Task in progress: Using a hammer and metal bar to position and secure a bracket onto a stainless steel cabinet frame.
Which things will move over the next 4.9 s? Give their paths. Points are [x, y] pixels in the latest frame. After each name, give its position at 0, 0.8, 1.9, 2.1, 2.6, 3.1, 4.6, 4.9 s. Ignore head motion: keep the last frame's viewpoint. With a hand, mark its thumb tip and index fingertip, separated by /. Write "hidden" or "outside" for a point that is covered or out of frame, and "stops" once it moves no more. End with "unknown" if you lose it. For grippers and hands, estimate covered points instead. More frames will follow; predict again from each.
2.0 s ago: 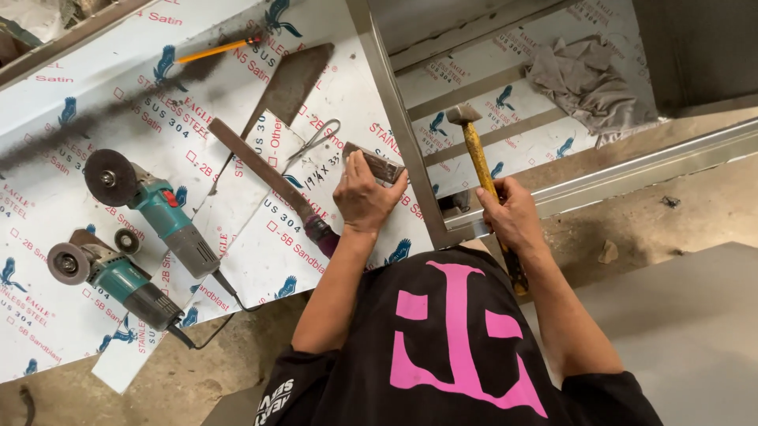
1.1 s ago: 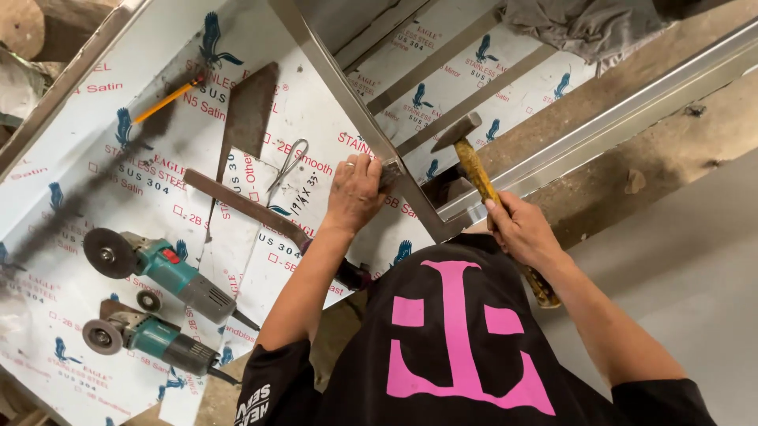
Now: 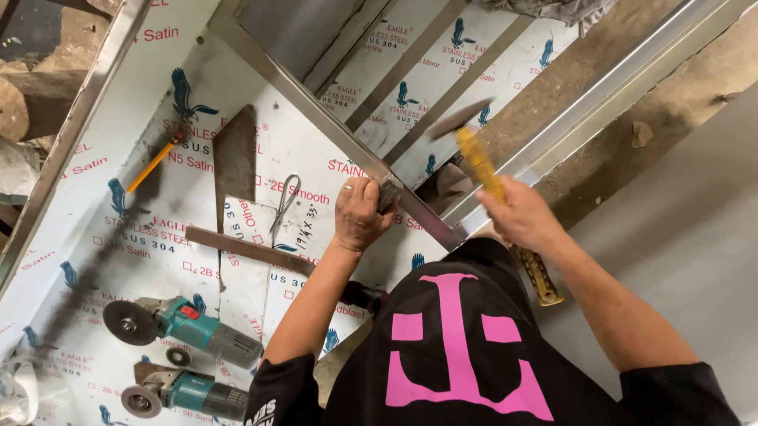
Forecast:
yellow-handled hammer: [495, 189] [508, 162] [478, 154] [480, 152] [455, 167] [466, 146] [458, 134] [450, 139]
short dark metal bar block: [386, 194] [384, 188] [372, 165] [370, 162] [366, 149] [361, 148] [357, 142] [355, 136]
left hand: [394, 198]/[378, 189] [392, 190]/[375, 182] [379, 173]/[363, 164] [376, 168]/[360, 161] [371, 159]/[355, 152] [368, 151]/[352, 138] [376, 160]/[335, 115] [371, 159]/[330, 110]
right hand: [478, 198]/[489, 205] [473, 181]/[485, 192] [461, 165]/[473, 171] [464, 159]/[475, 164] [454, 157]/[466, 162] [450, 151]/[462, 153] [448, 136]/[461, 145] [442, 140]/[455, 147]

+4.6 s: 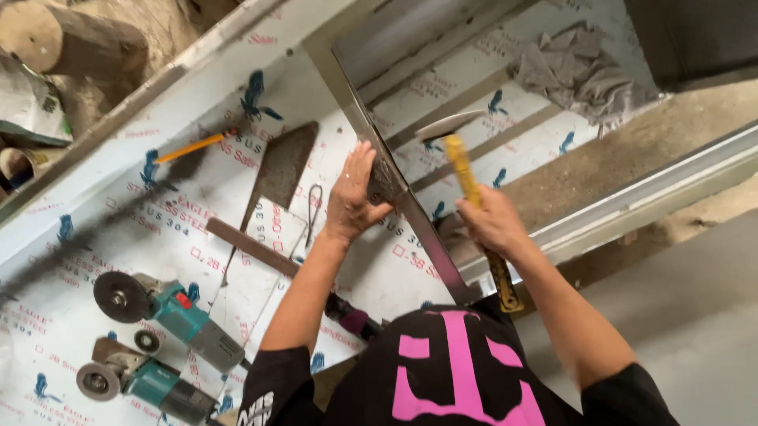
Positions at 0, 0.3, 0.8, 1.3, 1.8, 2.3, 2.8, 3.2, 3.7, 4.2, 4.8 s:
yellow-handled hammer: [473, 198] [464, 200] [482, 166] [468, 175] [438, 181] [472, 132] [426, 152] [432, 129] [410, 134] [424, 115] [431, 118]
short dark metal bar block: [383, 181] [383, 176] [378, 170] [371, 161] [366, 151] [358, 140] [352, 131] [344, 114] [340, 107] stops
left hand: [394, 201]/[372, 154] [390, 199]/[368, 149] [385, 195]/[365, 143] [380, 189]/[359, 137] [379, 178]/[354, 124] [368, 165]/[345, 108] [364, 157]/[338, 99] [356, 146]/[330, 91] [354, 138]/[325, 83] stops
right hand: [463, 197]/[472, 207] [457, 199]/[467, 208] [454, 183]/[464, 188] [450, 176]/[462, 183] [439, 169]/[449, 177] [444, 142]/[456, 147] [414, 156]/[427, 157] [414, 133]/[426, 136] [404, 127]/[415, 131] [398, 129]/[410, 130] [404, 130]/[418, 132]

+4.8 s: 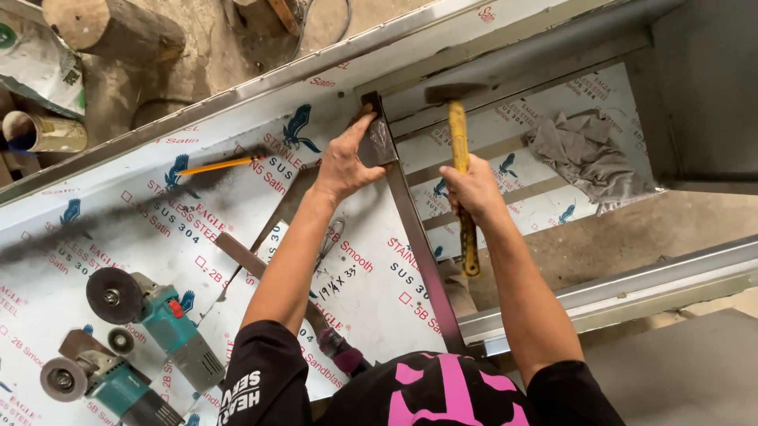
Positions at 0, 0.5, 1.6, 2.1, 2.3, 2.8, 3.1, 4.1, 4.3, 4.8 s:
yellow-handled hammer: [462, 166] [453, 189] [484, 232] [495, 242] [520, 229] [462, 234] [476, 203] [445, 187] [447, 170] [467, 211]
short dark metal bar block: [378, 141] [380, 146] [391, 171] [406, 181] [404, 182] [404, 176] [403, 159] [382, 130] [381, 117] [389, 145]
left hand: [384, 167]/[372, 113] [387, 174]/[374, 122] [402, 163]/[378, 165] [387, 160]/[394, 155] [384, 162]/[388, 159] [380, 158]/[385, 157] [382, 143]/[386, 144] [357, 107]/[362, 111] [357, 97]/[363, 104] [367, 120]/[373, 126]
right hand: [435, 171]/[447, 175] [439, 192]/[449, 197] [468, 232]/[476, 237] [480, 241]/[487, 248] [500, 223]/[503, 233] [454, 221]/[463, 232] [458, 206]/[467, 215] [435, 179]/[446, 188] [436, 165]/[445, 174] [450, 214]/[461, 216]

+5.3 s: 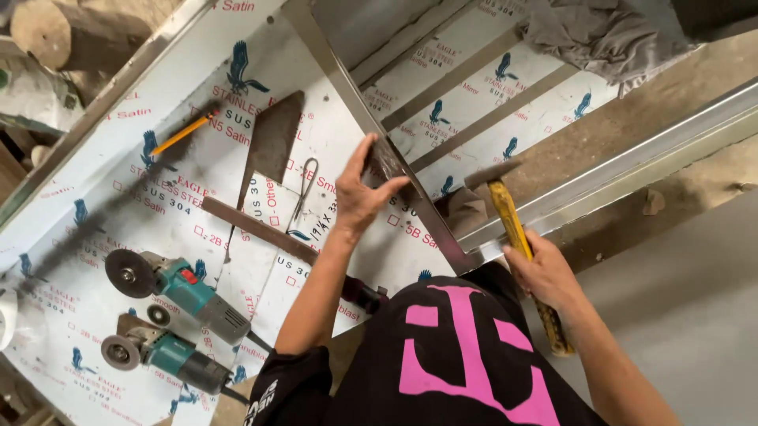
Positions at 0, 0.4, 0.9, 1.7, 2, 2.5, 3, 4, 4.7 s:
yellow-handled hammer: [521, 246] [526, 280] [507, 299] [511, 275] [504, 269] [539, 229] [543, 214] [505, 236] [513, 255]
short dark metal bar block: [385, 162] [425, 229] [425, 250] [422, 246] [425, 238] [428, 228] [424, 216] [417, 212] [419, 208]
left hand: [409, 186]/[371, 138] [439, 248]/[407, 199] [441, 268]/[413, 222] [438, 265]/[408, 220] [440, 258]/[411, 213] [444, 248]/[413, 203] [443, 238]/[412, 190] [434, 236]/[407, 188] [436, 232]/[404, 185]
right hand: [503, 249]/[508, 252] [509, 282]/[516, 284] [493, 300]/[498, 297] [494, 275]/[495, 272] [491, 271]/[493, 267] [504, 248]/[512, 247] [508, 229]/[520, 232] [487, 244]/[497, 244] [501, 251]/[511, 256]

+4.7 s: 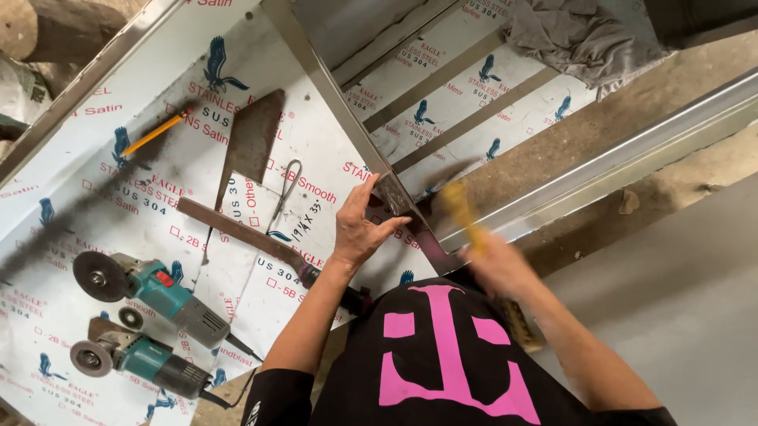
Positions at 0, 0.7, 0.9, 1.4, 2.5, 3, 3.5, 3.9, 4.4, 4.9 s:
yellow-handled hammer: [480, 246] [477, 235] [469, 212] [468, 202] [487, 151] [438, 176] [457, 133] [449, 130] [420, 138] [414, 78]
short dark metal bar block: [388, 198] [384, 198] [381, 194] [374, 186] [362, 160] [354, 145] [343, 129] [338, 113] [323, 97] [307, 64]
left hand: [404, 221]/[373, 174] [403, 218]/[370, 172] [402, 216]/[368, 170] [397, 208]/[362, 162] [382, 180]/[346, 135] [376, 165]/[341, 120] [366, 149]/[328, 102] [358, 138]/[320, 90] [346, 122]/[308, 76] [329, 91]/[290, 40]
right hand: [468, 242]/[478, 247] [463, 235]/[473, 236] [456, 218]/[465, 219] [452, 208]/[464, 211] [452, 170]/[462, 173] [425, 178]/[435, 175] [426, 146]/[441, 151] [420, 154]/[431, 154] [405, 144]/[416, 144] [384, 104]/[397, 105]

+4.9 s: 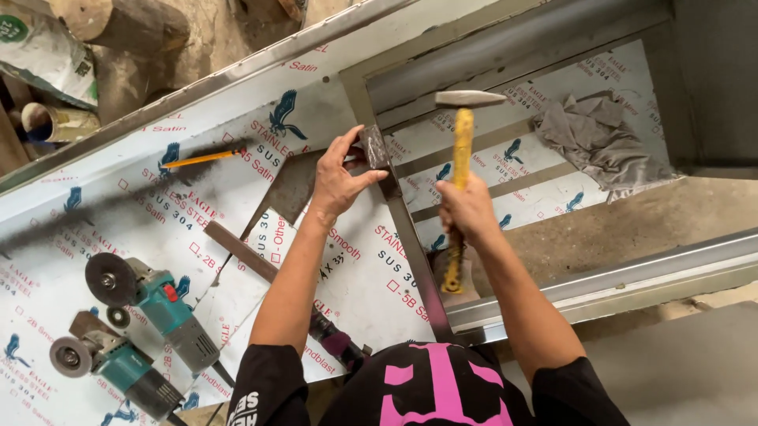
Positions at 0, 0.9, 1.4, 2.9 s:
yellow-handled hammer: [459, 180] [432, 154] [528, 234] outside
short dark metal bar block: [371, 149] [359, 113] [353, 100] [404, 394]
left hand: [384, 176]/[361, 126] [374, 136]/[349, 89] [371, 129]/[347, 84] [415, 396]/[382, 376]
right hand: [427, 195]/[439, 198] [410, 161]/[421, 162] [505, 237]/[518, 245] [752, 369]/[757, 377]

